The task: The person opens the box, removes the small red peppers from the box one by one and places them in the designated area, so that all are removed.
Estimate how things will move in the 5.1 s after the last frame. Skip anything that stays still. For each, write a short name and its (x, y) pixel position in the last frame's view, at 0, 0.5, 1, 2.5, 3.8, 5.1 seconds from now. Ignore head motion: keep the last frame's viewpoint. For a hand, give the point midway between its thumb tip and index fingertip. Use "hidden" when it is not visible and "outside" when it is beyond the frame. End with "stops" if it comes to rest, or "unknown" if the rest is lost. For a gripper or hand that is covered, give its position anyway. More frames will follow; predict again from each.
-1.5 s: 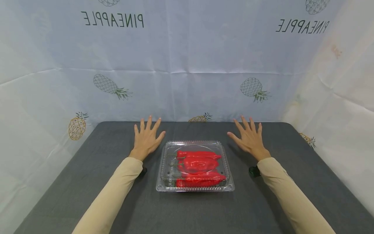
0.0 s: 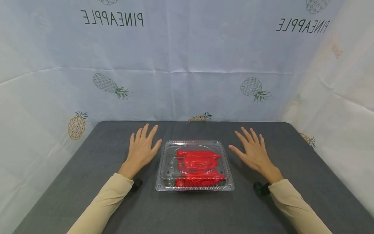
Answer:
left hand: (157, 134) (156, 139) (158, 144) (159, 167) (157, 184) (157, 187)
right hand: (234, 140) (232, 146) (230, 152) (228, 173) stops

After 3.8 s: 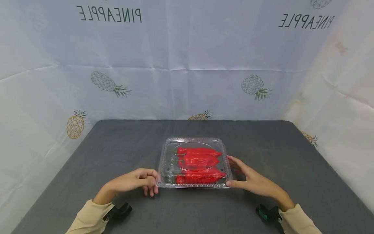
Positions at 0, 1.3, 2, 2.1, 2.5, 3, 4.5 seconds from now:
left hand: (156, 185) (157, 187) (157, 186) (156, 186) (156, 186) (158, 185) (162, 179)

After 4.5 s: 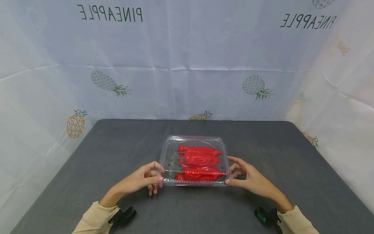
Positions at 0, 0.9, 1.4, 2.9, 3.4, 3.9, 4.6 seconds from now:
right hand: (228, 171) (233, 174) (233, 176) (232, 186) stops

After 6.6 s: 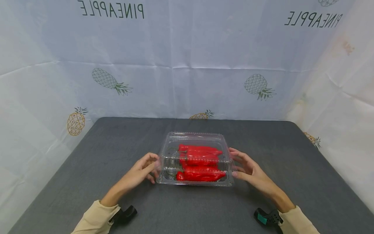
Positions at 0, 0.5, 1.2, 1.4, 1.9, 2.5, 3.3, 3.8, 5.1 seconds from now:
left hand: (158, 164) (166, 165) (170, 169) stops
right hand: (232, 163) (232, 159) (233, 144) (231, 140) (227, 135) (223, 139) (224, 143) (225, 144) (212, 153)

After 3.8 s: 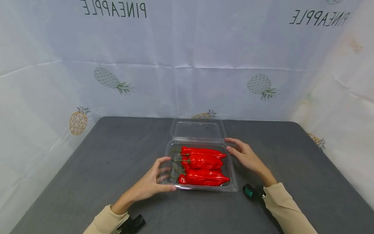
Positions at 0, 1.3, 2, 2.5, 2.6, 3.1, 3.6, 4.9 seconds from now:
right hand: (227, 145) (215, 154) (207, 161) (201, 164) stops

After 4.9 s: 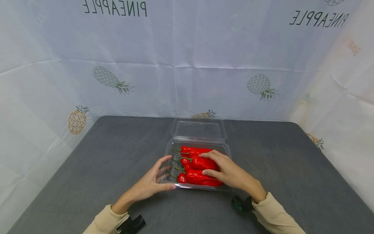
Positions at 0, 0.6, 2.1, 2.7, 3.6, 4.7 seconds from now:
small red pepper: (205, 164) (209, 157) (223, 145) (230, 143) (234, 140) (236, 132)
right hand: (200, 167) (207, 158) (224, 144) (231, 140) (236, 137) (238, 127)

